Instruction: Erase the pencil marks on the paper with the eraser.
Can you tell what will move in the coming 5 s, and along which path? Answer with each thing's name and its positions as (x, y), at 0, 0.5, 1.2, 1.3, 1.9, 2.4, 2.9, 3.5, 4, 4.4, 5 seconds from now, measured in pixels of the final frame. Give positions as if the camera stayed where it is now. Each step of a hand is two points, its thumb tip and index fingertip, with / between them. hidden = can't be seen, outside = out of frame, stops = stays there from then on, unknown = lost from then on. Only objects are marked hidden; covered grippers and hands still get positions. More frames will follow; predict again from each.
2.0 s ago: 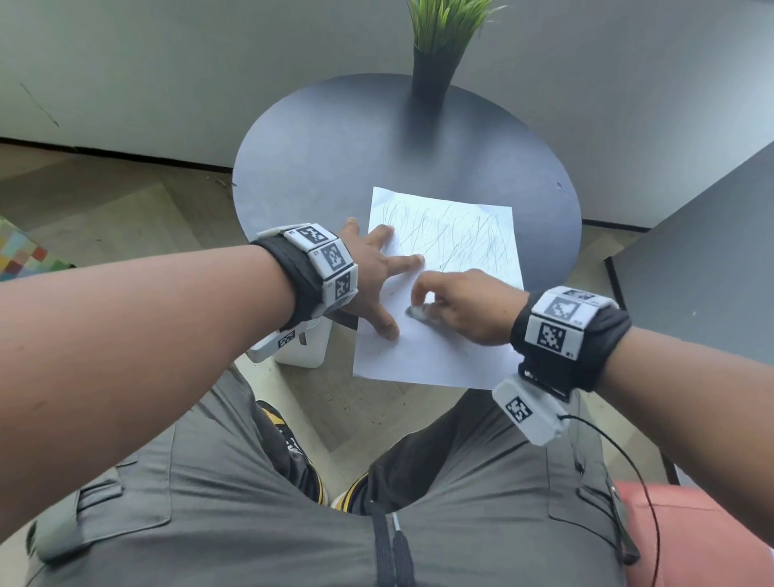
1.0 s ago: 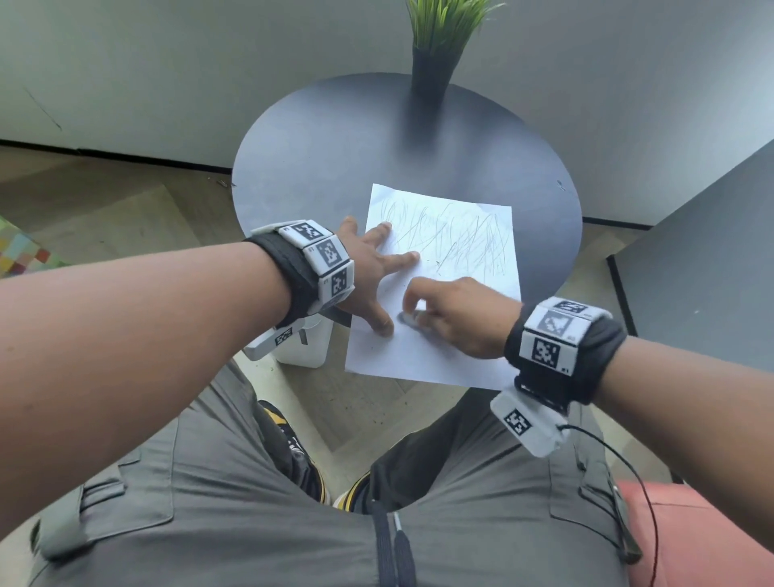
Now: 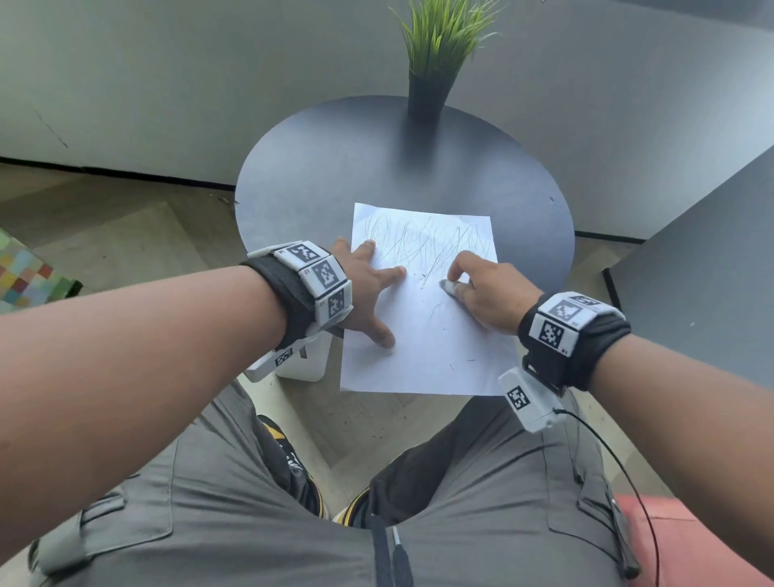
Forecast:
white sheet of paper with pencil marks: (426, 300) (406, 301) (406, 300) (407, 300) (406, 300) (403, 300) (398, 297) (395, 291) (392, 292) stops
small white eraser: (449, 287) (425, 296) (416, 301) (432, 279) (423, 298) (417, 309) (432, 295) (445, 283) (432, 312) (460, 288) (436, 306)
left hand: (398, 343)/(401, 271) (399, 349)/(412, 270) (395, 351)/(414, 267) (395, 352)/(414, 266) (395, 352)/(417, 267) (388, 353)/(419, 270) (418, 349)/(413, 271) (413, 340)/(423, 255) (407, 345)/(420, 257) (401, 345)/(417, 261) (423, 361)/(432, 270)
right hand: (445, 282)/(455, 283) (423, 292)/(434, 287) (415, 300)/(420, 296) (433, 276)/(444, 275) (428, 297)/(433, 293) (423, 309)/(427, 301) (434, 293)/(444, 291) (444, 280)/(457, 284) (431, 312)/(448, 311) (459, 283)/(472, 288) (440, 309)/(445, 304)

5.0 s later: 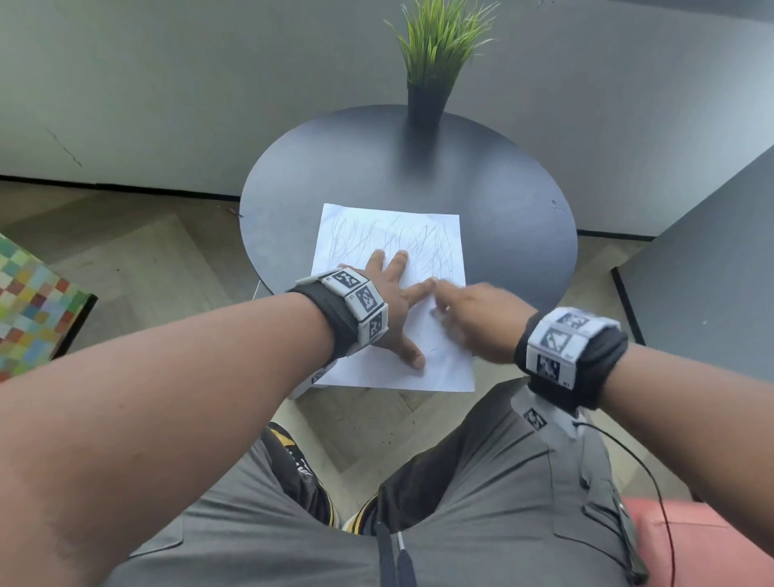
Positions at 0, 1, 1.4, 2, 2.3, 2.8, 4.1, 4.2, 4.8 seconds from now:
white sheet of paper with pencil marks: (388, 299) (394, 296) (400, 296) (424, 331) stops
small white eraser: (438, 312) (478, 253) (478, 231) (414, 234) (372, 256) (359, 287) (378, 262) (378, 263) (379, 275)
left hand: (426, 367)/(434, 276) (339, 299)/(347, 258) (347, 304)/(350, 258) (356, 305)/(354, 228) (361, 326)/(363, 243) (360, 333)/(365, 250) (358, 333)/(374, 251) (358, 335)/(377, 255) (357, 331)/(382, 253)
right hand: (442, 316)/(446, 310) (467, 258)/(471, 254) (466, 231)/(470, 236) (407, 231)/(421, 239) (367, 252)/(378, 248) (366, 285)/(367, 273) (380, 261)/(386, 254) (372, 308)/(370, 301) (383, 276)/(389, 272)

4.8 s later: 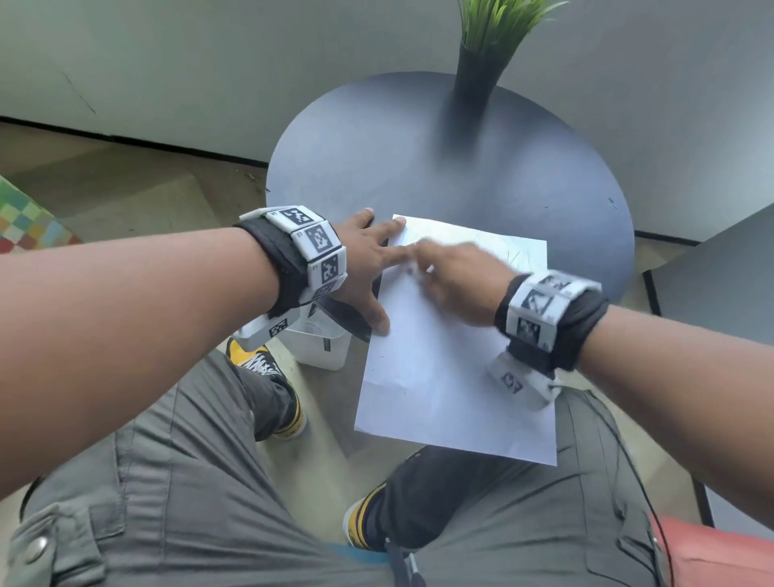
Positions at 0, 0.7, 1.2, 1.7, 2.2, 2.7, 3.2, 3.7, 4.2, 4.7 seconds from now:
small white eraser: (416, 270) (412, 298) (431, 273) (412, 315) (436, 287) (453, 279) (466, 265) (451, 287) (462, 291) (437, 325)
left hand: (388, 330)/(420, 245) (388, 331)/(419, 245) (404, 343)/(425, 246) (405, 345)/(429, 245) (406, 346)/(433, 247) (407, 345)/(437, 248) (420, 345)/(435, 247) (429, 353)/(443, 251) (426, 350)/(452, 255) (426, 353)/(458, 259)
right hand: (421, 272)/(427, 267) (412, 301)/(429, 298) (429, 272)/(443, 268) (415, 309)/(430, 306) (439, 284)/(453, 283) (450, 276)/(468, 276) (466, 262)/(479, 267) (454, 286)/(464, 281) (459, 290)/(473, 288) (442, 324)/(455, 319)

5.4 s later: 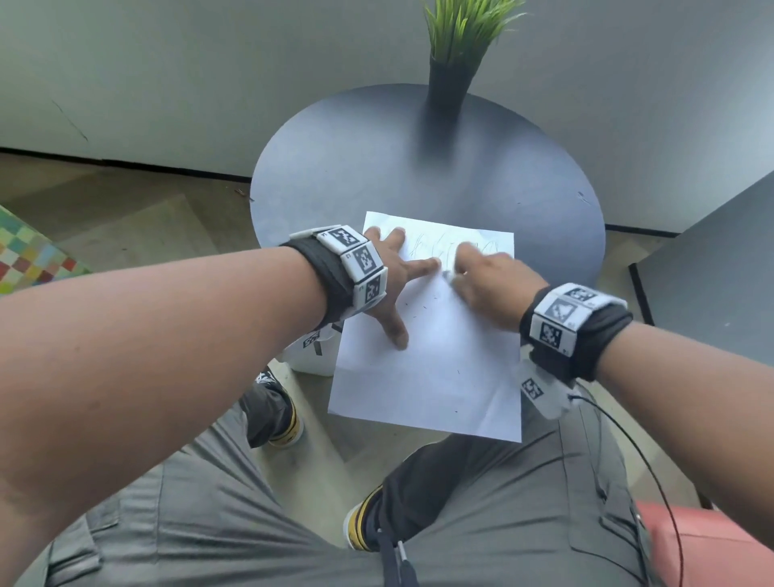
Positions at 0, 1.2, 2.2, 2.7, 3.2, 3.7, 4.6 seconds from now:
white sheet of paper with pencil marks: (433, 326) (421, 327) (415, 324) (414, 324) (415, 324) (405, 321) (405, 321)
small white eraser: (450, 277) (431, 304) (428, 319) (448, 298) (460, 294) (450, 304) (467, 279)
left hand: (407, 345)/(436, 255) (415, 357)/(448, 264) (416, 355)/(448, 265) (417, 355)/(449, 262) (416, 354)/(449, 261) (417, 354)/(439, 271) (428, 357)/(456, 268)
right hand: (450, 274)/(463, 273) (439, 301)/(442, 297) (435, 318)/(442, 315) (456, 301)/(462, 295) (457, 291)/(470, 290) (453, 304)/(463, 300) (472, 280)/(481, 280)

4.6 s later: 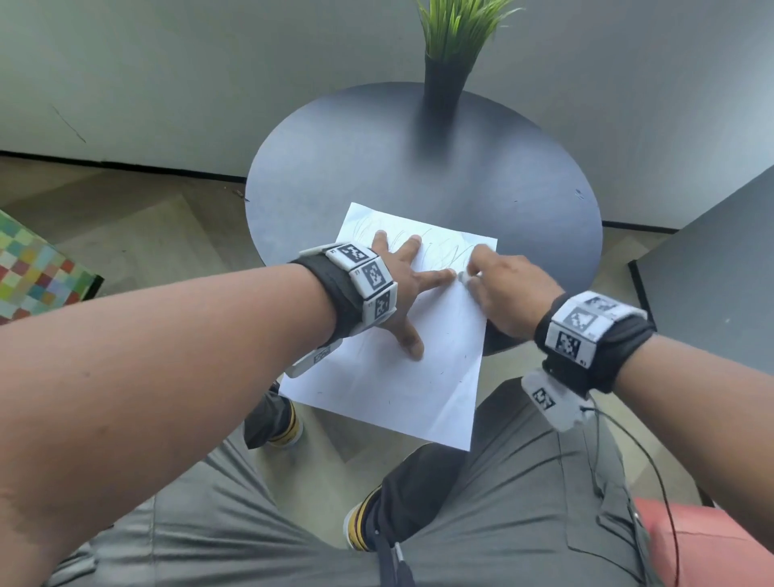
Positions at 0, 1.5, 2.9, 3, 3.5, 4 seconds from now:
white sheet of paper with pencil marks: (400, 321) (400, 322) (411, 329) (388, 326) (391, 326) (373, 321)
small white eraser: (463, 277) (484, 278) (508, 234) (505, 233) (467, 265) (446, 293)
left hand: (424, 357)/(452, 267) (434, 356)/(459, 263) (380, 300)/(393, 268) (401, 304)/(385, 268) (461, 342)/(448, 253) (429, 355)/(440, 258)
right hand: (468, 278)/(477, 278) (482, 274)/(489, 276) (501, 239)/(509, 234) (501, 237)/(508, 237) (462, 262)/(472, 259) (446, 298)/(454, 291)

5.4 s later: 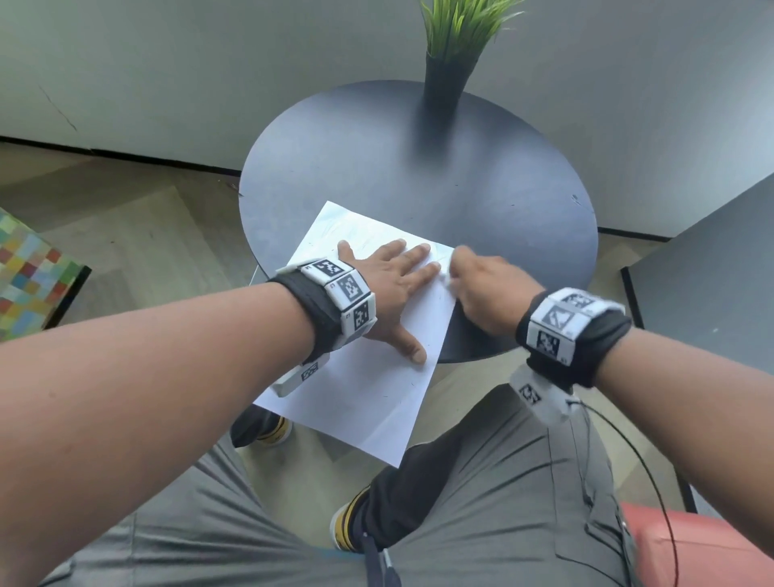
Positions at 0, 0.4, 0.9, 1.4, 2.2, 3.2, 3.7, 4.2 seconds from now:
white sheet of paper with pencil marks: (366, 329) (366, 329) (366, 329) (366, 329) (370, 332) (447, 339) stops
small white eraser: (446, 280) (448, 273) (432, 277) (410, 303) (455, 280) (409, 298) (435, 265) (401, 316)
left hand: (428, 359)/(433, 259) (428, 359)/(428, 256) (428, 359)/(423, 251) (428, 360)/(424, 252) (431, 356)/(425, 252) (393, 347)/(411, 252) (391, 339)/(411, 247) (383, 338)/(412, 246)
right hand: (448, 279)/(460, 276) (452, 273)/(464, 273) (434, 277)/(442, 269) (418, 312)/(417, 291) (454, 276)/(470, 279) (411, 294)/(419, 289) (429, 263)/(442, 262) (410, 314)/(416, 311)

